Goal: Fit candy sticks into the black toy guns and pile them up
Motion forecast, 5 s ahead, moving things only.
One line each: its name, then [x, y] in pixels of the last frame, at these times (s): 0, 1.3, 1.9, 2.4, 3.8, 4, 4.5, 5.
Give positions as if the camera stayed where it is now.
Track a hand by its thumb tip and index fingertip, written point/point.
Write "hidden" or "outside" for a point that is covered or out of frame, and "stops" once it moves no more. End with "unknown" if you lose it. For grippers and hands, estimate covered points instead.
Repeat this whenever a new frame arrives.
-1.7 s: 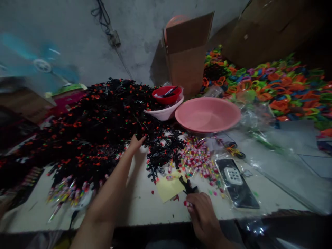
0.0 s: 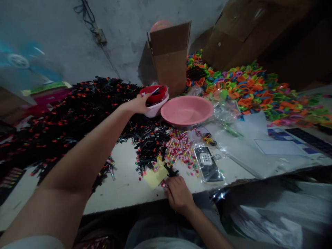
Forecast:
black toy gun: hidden [153, 192] [141, 183] [142, 185] [105, 170] hidden hidden hidden
black toy gun: [171, 171] [171, 171] [171, 171] [171, 171] [174, 173] [168, 175] [149, 185] [147, 181]
candy stick with pink cap: [164, 185] [163, 180] [159, 193] [159, 194] hidden hidden hidden hidden
left hand: [150, 109]/[149, 98] [155, 203]/[153, 188] [154, 194]/[153, 186] [156, 195]/[154, 186] [126, 177]/[124, 169] [156, 193]/[159, 178] [149, 187]/[150, 186] [153, 190]/[150, 180]
right hand: [167, 188]/[164, 185] [154, 178]/[156, 180] [163, 197]/[161, 195] [162, 198]/[158, 195] [179, 180]/[181, 178] [175, 182]/[177, 181] [181, 166]/[182, 164] [171, 178]/[170, 173]

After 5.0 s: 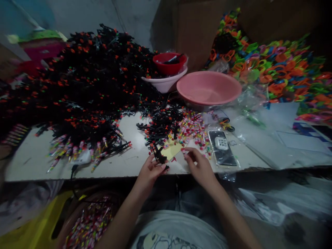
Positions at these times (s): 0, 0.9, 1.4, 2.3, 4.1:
black toy gun: [159, 155] [157, 163] [132, 149] [68, 128] hidden
candy stick with pink cap: [184, 150] [175, 169] hidden hidden hidden
candy stick with pink cap: hidden hidden hidden [177, 169] [175, 160]
left hand: [166, 164]/[161, 154] [170, 167]/[165, 159] [136, 156]/[134, 149] [75, 134]/[64, 128] [138, 93]/[136, 93]
right hand: [185, 156]/[183, 151] [172, 174]/[176, 172] [167, 177]/[171, 163] [176, 170]/[174, 169] [176, 162]/[176, 161]

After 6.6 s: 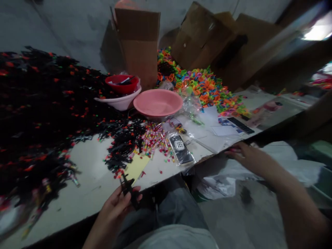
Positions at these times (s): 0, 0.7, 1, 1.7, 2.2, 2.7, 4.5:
black toy gun: [130, 191] [117, 192] [117, 191] [86, 179] [3, 187] hidden hidden
white earbud case: [179, 145] [179, 145] [179, 145] [179, 145] [179, 145] [170, 149] [136, 196]
candy stick with pink cap: [233, 150] [138, 191] [140, 191] [103, 196] hidden hidden hidden
left hand: [135, 190]/[130, 180] [128, 194]/[121, 182] [129, 193]/[120, 183] [99, 184]/[92, 181] [23, 181]/[3, 177] [132, 182]/[132, 171] [127, 189]/[136, 186]
right hand: [228, 152]/[234, 152] [142, 192]/[140, 192] [142, 194]/[140, 196] [146, 182]/[149, 172] [179, 150]/[183, 144] [169, 156]/[174, 146] unknown

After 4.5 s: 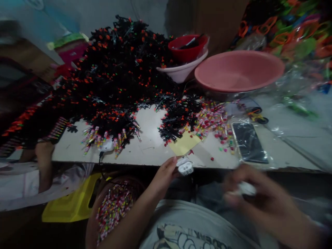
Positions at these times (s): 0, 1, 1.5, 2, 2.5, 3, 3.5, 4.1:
black toy gun: hidden hidden hidden hidden hidden [168, 134] [164, 135] [180, 153]
white earbud case: [185, 167] [188, 170] [192, 174] [216, 160] [245, 126] [246, 129] stops
candy stick with pink cap: hidden hidden hidden hidden hidden hidden [199, 145] [205, 154]
left hand: [177, 157]/[184, 158] [182, 161]/[188, 162] [185, 162]/[194, 166] [188, 165]/[194, 164] [186, 165]/[191, 165] [158, 137]/[164, 129] [158, 137]/[164, 130] [178, 157]/[180, 152]

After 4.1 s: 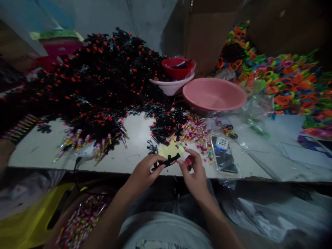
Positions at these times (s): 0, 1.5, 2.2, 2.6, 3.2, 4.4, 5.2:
black toy gun: [166, 162] [152, 167] [139, 152] hidden hidden hidden hidden
black toy gun: [152, 147] [152, 147] [152, 147] [152, 147] [154, 151] [148, 157] [146, 164]
candy stick with pink cap: [188, 163] [172, 173] [157, 167] hidden hidden hidden hidden
left hand: [163, 165]/[166, 160] [166, 173]/[162, 168] [149, 156]/[146, 154] unknown
right hand: [180, 161]/[182, 154] [174, 172]/[168, 171] [164, 171]/[167, 165] [191, 147]/[188, 142] [193, 144]/[190, 139] [169, 168]/[169, 166] [162, 173]/[163, 173]

